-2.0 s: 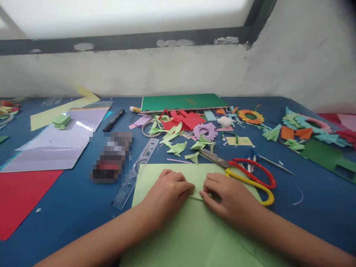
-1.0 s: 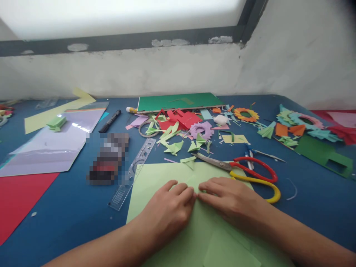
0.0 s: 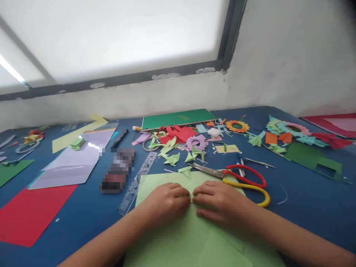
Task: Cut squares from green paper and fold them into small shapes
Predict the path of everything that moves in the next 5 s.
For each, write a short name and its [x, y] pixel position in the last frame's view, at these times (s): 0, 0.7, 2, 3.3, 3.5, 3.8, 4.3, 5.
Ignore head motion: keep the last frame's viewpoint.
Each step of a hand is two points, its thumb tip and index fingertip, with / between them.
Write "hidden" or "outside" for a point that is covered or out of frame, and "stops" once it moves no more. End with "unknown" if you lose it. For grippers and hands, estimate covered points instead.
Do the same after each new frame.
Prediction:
small folded green paper shape: [192, 199] [191, 198] [192, 198] [190, 195] [189, 197] [191, 199] [189, 195] [186, 194]
left hand: [189, 202]/[191, 204] [186, 199]/[188, 200] [186, 197]/[188, 200] [178, 206]/[182, 207] [180, 200]/[180, 205] [185, 208]/[184, 211] [182, 199]/[187, 195] [190, 207]/[183, 190]
right hand: [197, 210]/[191, 204] [197, 196]/[197, 200] [196, 195]/[202, 198] [202, 188]/[199, 193] [198, 196]/[198, 199] [198, 200]/[198, 203] [196, 194]/[196, 197] [194, 197]/[191, 193]

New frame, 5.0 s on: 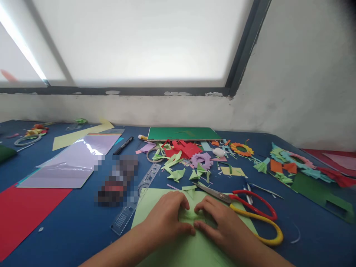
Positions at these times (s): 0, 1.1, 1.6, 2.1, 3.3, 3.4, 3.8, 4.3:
small folded green paper shape: [190, 216] [196, 211] [198, 217] [198, 233] [198, 233] [199, 235] [198, 237] [196, 231]
left hand: [193, 232]/[187, 210] [189, 218]/[188, 215] [187, 216]/[192, 217] [188, 233]/[189, 234] [185, 226]/[191, 227] [182, 232]/[189, 235] [188, 241]/[191, 237] [187, 234]/[192, 233]
right hand: [199, 221]/[196, 216] [206, 217]/[202, 217] [207, 218]/[201, 218] [209, 233]/[206, 237] [212, 226]/[204, 228] [212, 230]/[204, 235] [210, 241]/[200, 234] [207, 235]/[203, 236]

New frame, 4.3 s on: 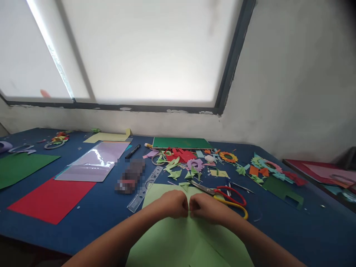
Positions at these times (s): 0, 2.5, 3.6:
small folded green paper shape: [189, 211] [190, 195] [185, 190]
left hand: [183, 214]/[186, 214] [191, 194]/[188, 197] [189, 188]/[187, 190]
right hand: [196, 214]/[193, 214] [189, 266]/outside [207, 190]/[186, 196]

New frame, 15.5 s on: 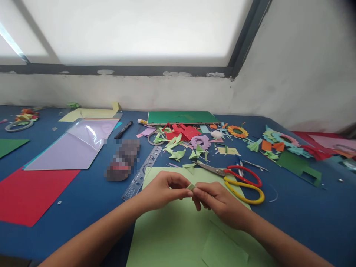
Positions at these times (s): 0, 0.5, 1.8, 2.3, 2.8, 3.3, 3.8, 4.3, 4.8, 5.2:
small folded green paper shape: [191, 188] [191, 184] [197, 160] stops
light green paper square: [224, 249] [224, 249] [228, 248] [224, 231] [188, 187] [191, 185] [197, 184] [199, 201] [195, 193] [193, 195]
left hand: [194, 193]/[191, 191] [191, 186]/[191, 188] outside [217, 224]/[223, 226] [187, 170]/[185, 176] [186, 174]/[188, 176] [192, 190]/[196, 192] [195, 201]/[194, 208] [186, 192]/[190, 186] [185, 193]/[188, 196]
right hand: [192, 189]/[198, 209] [195, 183]/[200, 201] [216, 159]/[203, 162] [216, 168]/[197, 175] [202, 259]/[183, 222] [288, 230]/[275, 219] [199, 185]/[197, 191] [205, 202]/[201, 202] [202, 188]/[205, 195] [197, 187]/[202, 193]

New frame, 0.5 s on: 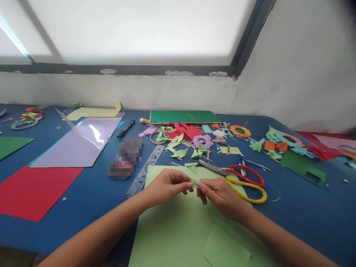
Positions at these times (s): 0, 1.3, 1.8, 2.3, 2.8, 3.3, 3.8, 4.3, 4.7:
small folded green paper shape: [194, 182] [199, 159] stops
light green paper square: [225, 250] [230, 245] [227, 228] [191, 185] [193, 184] [199, 182] [201, 199] [197, 192] [195, 193]
left hand: [193, 184]/[194, 186] outside [220, 221]/[226, 223] [190, 168]/[187, 175] [188, 172]/[190, 175] [195, 188]/[198, 190] [197, 199]/[196, 206] [188, 190]/[192, 184] [187, 192]/[190, 195]
right hand: [197, 181]/[202, 199] [218, 158]/[205, 161] [218, 166]/[199, 173] [205, 255]/[186, 220] [291, 229]/[278, 218] [201, 183]/[200, 189] [207, 200]/[203, 201] [204, 187]/[207, 194] [199, 185]/[204, 192]

